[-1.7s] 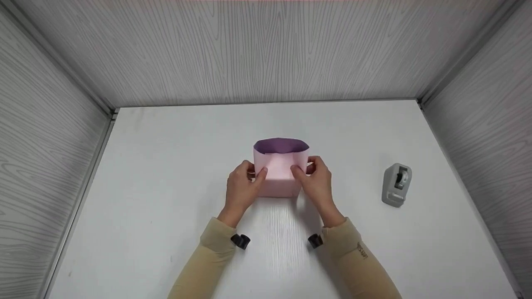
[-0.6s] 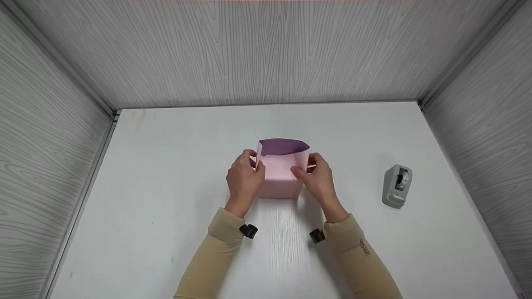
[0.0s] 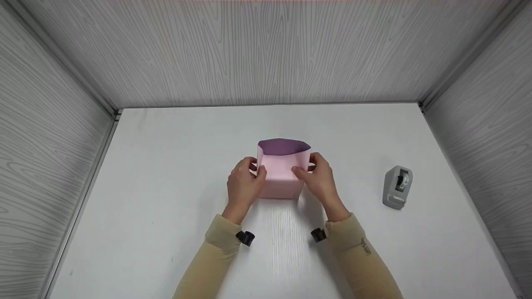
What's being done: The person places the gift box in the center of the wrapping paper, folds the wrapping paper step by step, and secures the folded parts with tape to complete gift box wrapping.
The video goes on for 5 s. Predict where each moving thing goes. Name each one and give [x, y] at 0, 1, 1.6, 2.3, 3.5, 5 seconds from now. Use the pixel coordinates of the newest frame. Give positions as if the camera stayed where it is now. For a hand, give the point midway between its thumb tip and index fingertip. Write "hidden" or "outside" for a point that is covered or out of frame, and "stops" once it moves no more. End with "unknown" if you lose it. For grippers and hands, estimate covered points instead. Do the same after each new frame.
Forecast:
right hand: [294, 160] [295, 159] [300, 157] [301, 159] [304, 161] [301, 140]

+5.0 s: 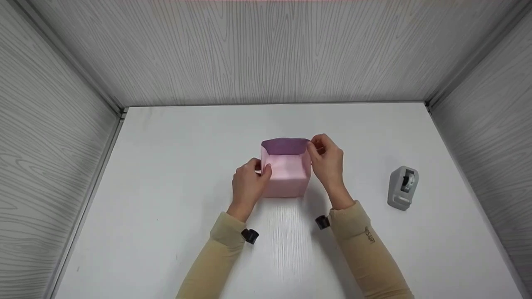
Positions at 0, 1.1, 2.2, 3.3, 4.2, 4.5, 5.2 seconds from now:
right hand: [306, 139] [301, 163] [299, 172] [282, 168] [295, 172] [288, 168] [296, 157]

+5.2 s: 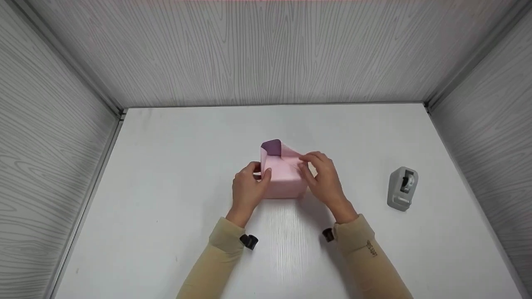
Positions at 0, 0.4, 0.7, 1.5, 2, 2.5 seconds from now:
right hand: [295, 158] [299, 153] [297, 152] [296, 152] [294, 149] [289, 147]

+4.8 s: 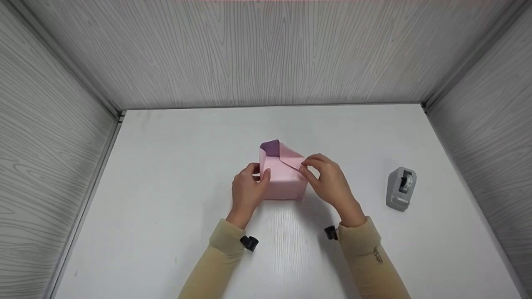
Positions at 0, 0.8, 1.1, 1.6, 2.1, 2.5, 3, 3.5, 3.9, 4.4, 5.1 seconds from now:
left hand: [263, 164] [263, 164] [264, 164] [258, 167] [259, 167] [259, 170] [258, 171] [257, 169] [257, 164] [257, 156] [256, 149]

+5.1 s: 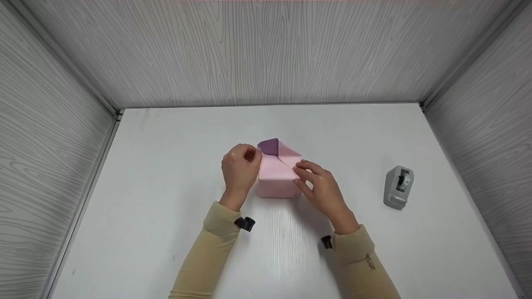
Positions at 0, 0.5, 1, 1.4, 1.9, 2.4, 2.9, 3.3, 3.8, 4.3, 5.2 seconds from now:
left hand: [254, 147] [258, 156] [270, 162] [271, 163] [273, 169] [262, 173] [263, 169] [262, 147] [264, 147] [263, 151] [275, 141]

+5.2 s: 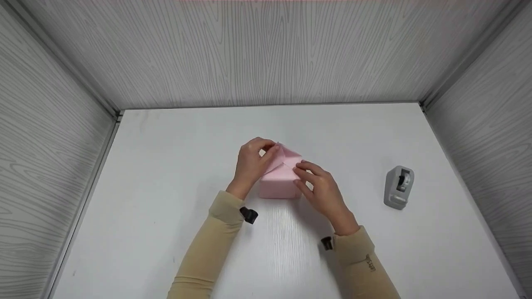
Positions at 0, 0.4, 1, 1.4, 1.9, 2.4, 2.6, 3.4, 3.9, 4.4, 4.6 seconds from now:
left hand: [275, 142] [275, 143] [276, 140] [276, 138] [268, 147] [269, 151] [269, 152] [264, 152] [267, 151] stops

